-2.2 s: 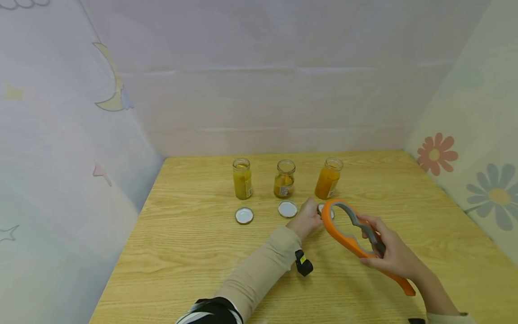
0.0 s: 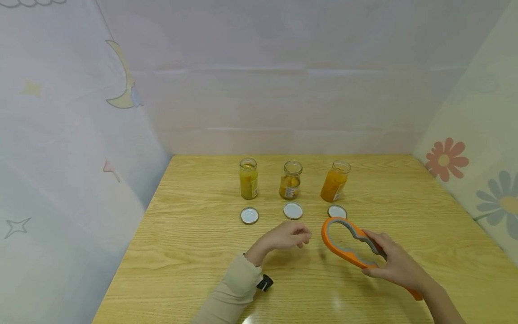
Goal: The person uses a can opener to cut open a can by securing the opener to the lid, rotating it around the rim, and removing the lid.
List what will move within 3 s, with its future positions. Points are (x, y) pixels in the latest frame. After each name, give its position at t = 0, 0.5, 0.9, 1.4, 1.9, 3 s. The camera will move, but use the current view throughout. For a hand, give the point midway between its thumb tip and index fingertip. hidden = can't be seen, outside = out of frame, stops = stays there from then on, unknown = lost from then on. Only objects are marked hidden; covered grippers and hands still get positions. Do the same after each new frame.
orange and gray jar opener: (368, 255) (374, 259) (377, 262) (380, 267) (379, 271) (377, 273)
left hand: (316, 238) (316, 242) (317, 244) (318, 247) (319, 250) (319, 252)
right hand: (368, 252) (373, 255) (378, 258) (380, 265) (378, 269) (376, 271)

